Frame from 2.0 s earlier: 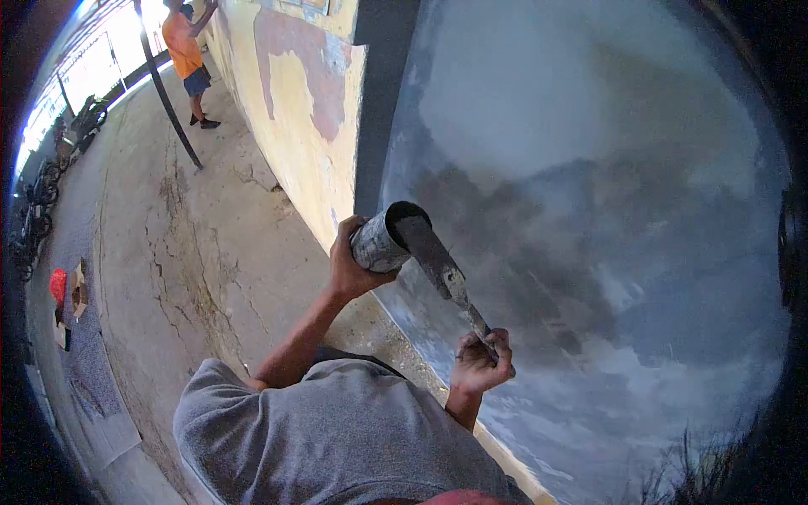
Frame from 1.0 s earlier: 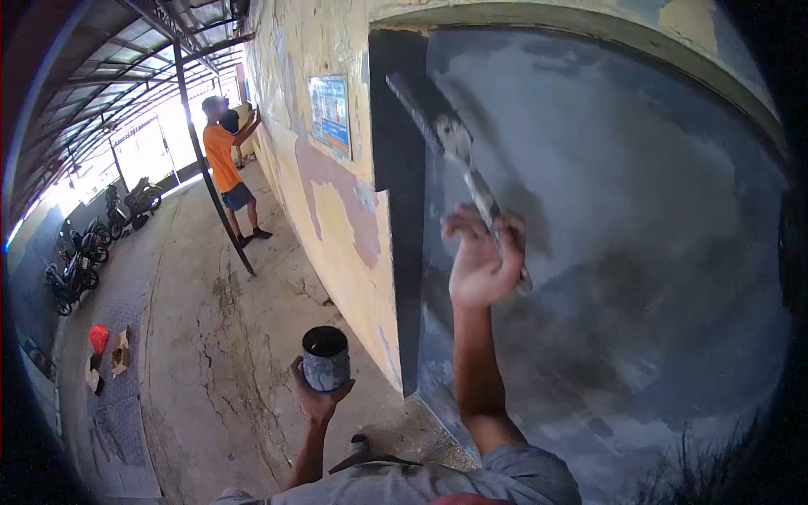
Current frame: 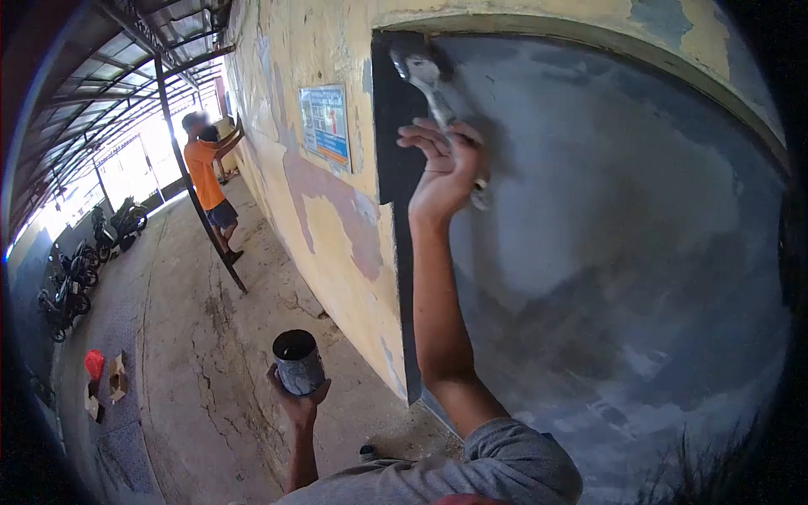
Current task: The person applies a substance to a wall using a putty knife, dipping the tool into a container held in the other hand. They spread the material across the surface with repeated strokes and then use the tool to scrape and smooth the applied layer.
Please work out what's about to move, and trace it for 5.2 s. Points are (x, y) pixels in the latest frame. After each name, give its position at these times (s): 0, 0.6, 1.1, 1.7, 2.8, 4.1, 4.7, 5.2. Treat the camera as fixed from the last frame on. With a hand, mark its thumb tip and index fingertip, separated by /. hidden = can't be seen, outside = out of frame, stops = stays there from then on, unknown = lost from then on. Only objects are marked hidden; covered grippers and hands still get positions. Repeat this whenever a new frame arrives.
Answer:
paint-stained metal can: (298, 362) (303, 362) (293, 366) (294, 362) (302, 344) (300, 337) stops
flat paintbrush-like tool with pale handle: (429, 91) (403, 102) (445, 106) (441, 102) (445, 101) (413, 91) (410, 94) (441, 93)
left hand: (328, 381)/(281, 361) (330, 382)/(283, 361) (321, 384)/(274, 366) (321, 383)/(276, 360) (324, 371)/(286, 341) (314, 361)/(287, 332) stops
right hand: (461, 139)/(454, 126) (433, 152)/(425, 136) (474, 165)/(466, 148) (468, 144)/(461, 129) (491, 133)/(478, 126) (424, 104)/(425, 86) (429, 106)/(429, 91) (485, 129)/(474, 108)

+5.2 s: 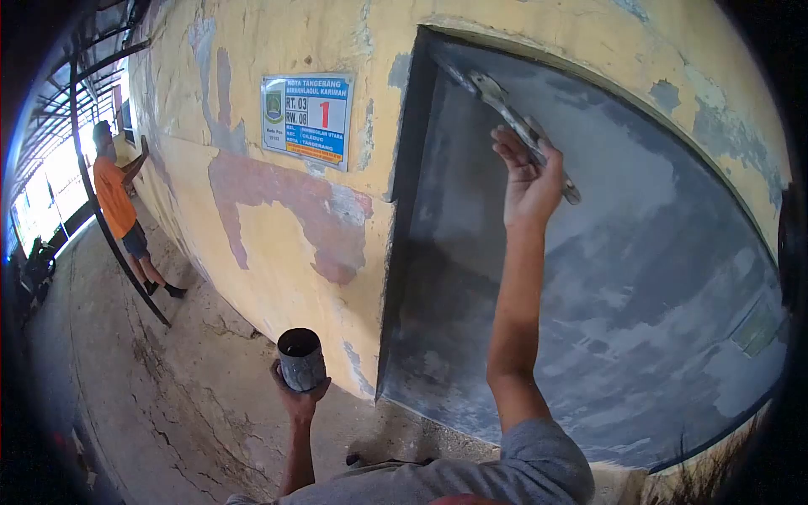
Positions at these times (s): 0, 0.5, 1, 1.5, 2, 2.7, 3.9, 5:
paint-stained metal can: (302, 360) (312, 363) (321, 372) (319, 380) (337, 370) (336, 385) (369, 370) (335, 323)
flat paintbrush-like tool with pale handle: (500, 106) (478, 116) (475, 213) (464, 154) (435, 339) (434, 244) (460, 327) (411, 343)
left hand: (326, 381)/(282, 357) (339, 384)/(294, 361) (350, 391)/(301, 371) (351, 397)/(298, 380) (367, 390)/(315, 369) (370, 403)/(315, 387) (399, 389)/(348, 367) (344, 348)/(318, 309)
right hand: (545, 143)/(524, 122) (524, 148)/(502, 136) (519, 226)/(500, 220) (508, 188)/(490, 177) (455, 341)/(448, 342) (454, 276)/(449, 268) (484, 351)/(478, 341) (415, 357)/(417, 350)

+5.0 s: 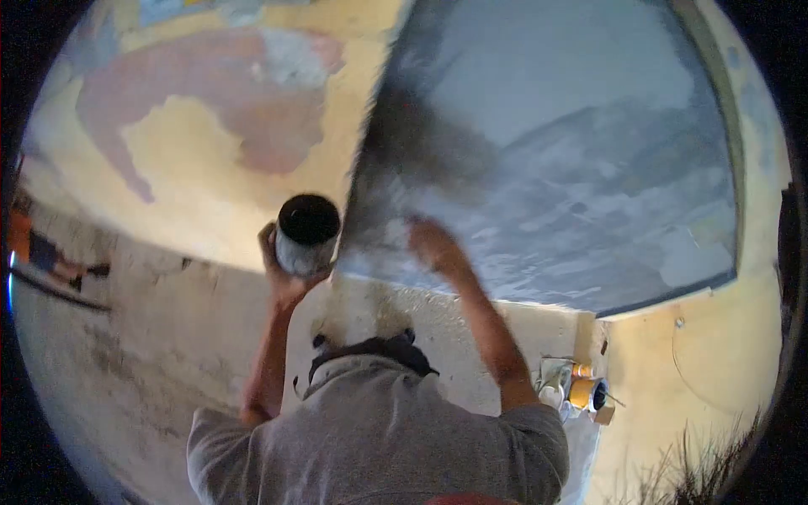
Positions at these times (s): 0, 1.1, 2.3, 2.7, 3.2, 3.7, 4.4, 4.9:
paint-stained metal can: (307, 235) (395, 248) (417, 239) (403, 236) (395, 232) (414, 232) (446, 238) (461, 238)
flat paintbrush-like tool with pale handle: (401, 227) (591, 271) (674, 65) (700, 84) (669, 28) (643, 30) (671, 89) (722, 261)
left hand: (330, 265)/(277, 224) (398, 280)/(376, 221) (421, 273)/(398, 225) (410, 272)/(382, 216) (401, 270)/(375, 212) (417, 271)/(396, 215) (445, 276)/(430, 221) (460, 273)/(447, 224)
right hand: (414, 245)/(409, 234) (625, 335)/(616, 319) (684, 112)/(664, 102) (715, 121)/(695, 111) (708, 79)/(683, 68) (665, 64)/(646, 67) (666, 121)/(662, 124) (718, 308)/(710, 293)

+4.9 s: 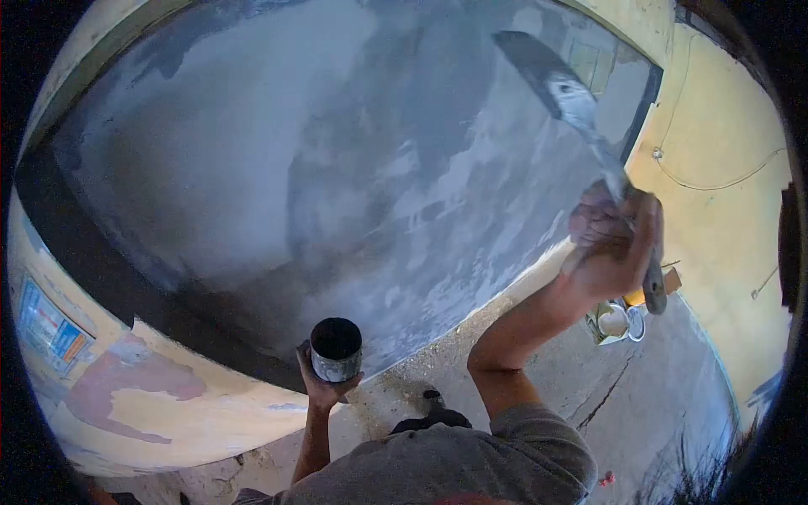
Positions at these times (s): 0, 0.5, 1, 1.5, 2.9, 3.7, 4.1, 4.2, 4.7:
paint-stained metal can: (336, 350) (353, 342) (388, 335) (385, 323) (389, 326) (407, 398) (489, 341) (508, 325) (529, 312)
flat paintbrush-like tool with pale handle: (587, 129) (454, 298) (539, 99) hidden (573, 360) (565, 381) (597, 348) (608, 341) (607, 302)
left hand: (356, 378)/(318, 348) (373, 356)/(336, 324) (409, 364)/(367, 326) (407, 351)/(368, 317) (414, 357)/(357, 328) (429, 427)/(380, 388) (507, 371)/(463, 337) (526, 356)/(482, 324) (551, 337)/(504, 312)
right hand: (643, 206)/(612, 196) (470, 283)/(461, 295) (569, 150)/(555, 143) (497, 387)/(496, 390) (576, 354)/(576, 353) (556, 400)/(565, 387) (593, 372)/(592, 370) (606, 359)/(605, 356) (608, 321)/(605, 316)

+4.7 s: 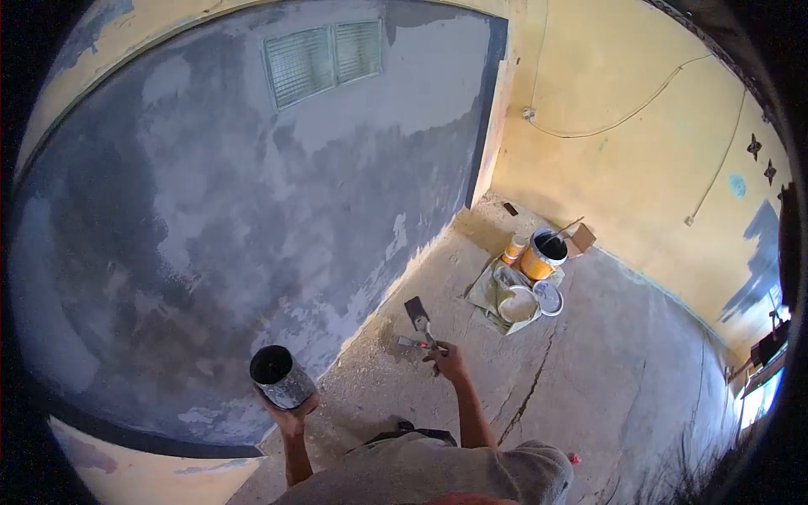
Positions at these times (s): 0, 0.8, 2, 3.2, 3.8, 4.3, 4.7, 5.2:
paint-stained metal can: (282, 377) (276, 387) (238, 436) (181, 489) (184, 495) (187, 495) (180, 485) (171, 475)
flat paintbrush-like tool with pale handle: (425, 330) (391, 324) (324, 420) (152, 502) outside (157, 499) (159, 491) (176, 474)
left hand: (311, 402)/(259, 380) (297, 406)/(250, 389) (262, 457)/(223, 436) outside/(166, 482) outside/(165, 484) outside/(169, 485) (197, 502)/(164, 478) (188, 492)/(157, 470)
right hand: (430, 353)/(430, 345) (414, 351)/(417, 350) (366, 419)/(357, 401) outside outside/(146, 502) (159, 502)/(153, 489) (162, 496)/(155, 482) (188, 488)/(187, 476)

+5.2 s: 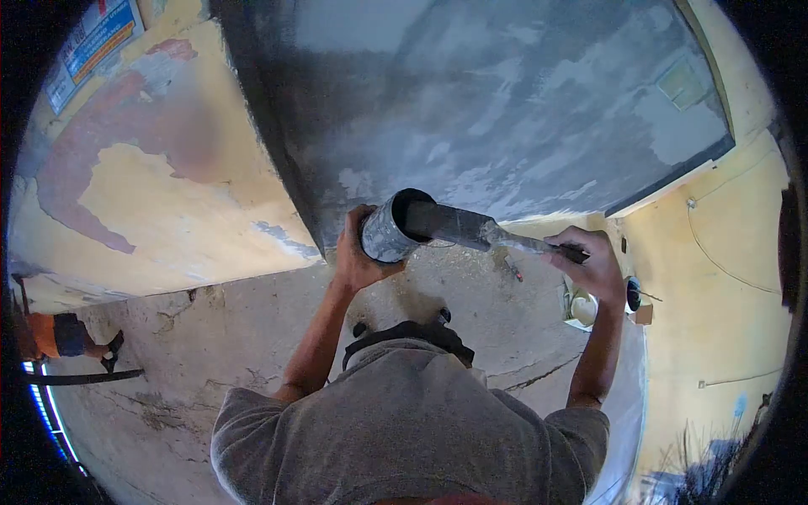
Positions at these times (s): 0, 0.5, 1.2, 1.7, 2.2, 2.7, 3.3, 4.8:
paint-stained metal can: (399, 226) (382, 219) (357, 210) (318, 210) (310, 206) (319, 211) (297, 235) (299, 196)
flat paintbrush-like tool with pale handle: (492, 232) (503, 237) (468, 223) (438, 231) (424, 249) (432, 232) (436, 202) outside
left hand: (402, 259)/(372, 207) (388, 251)/(354, 205) (379, 249)/(335, 202) (354, 246)/(302, 203) (349, 244)/(294, 198) (349, 249)/(290, 206) (335, 269)/(274, 236) (338, 222)/(282, 193)
right hand: (547, 258)/(551, 245) (559, 264)/(565, 252) (517, 254)/(514, 245) (487, 270)/(480, 269) (469, 290)/(469, 307) (472, 285)/(466, 299) (464, 244)/(465, 258) outside

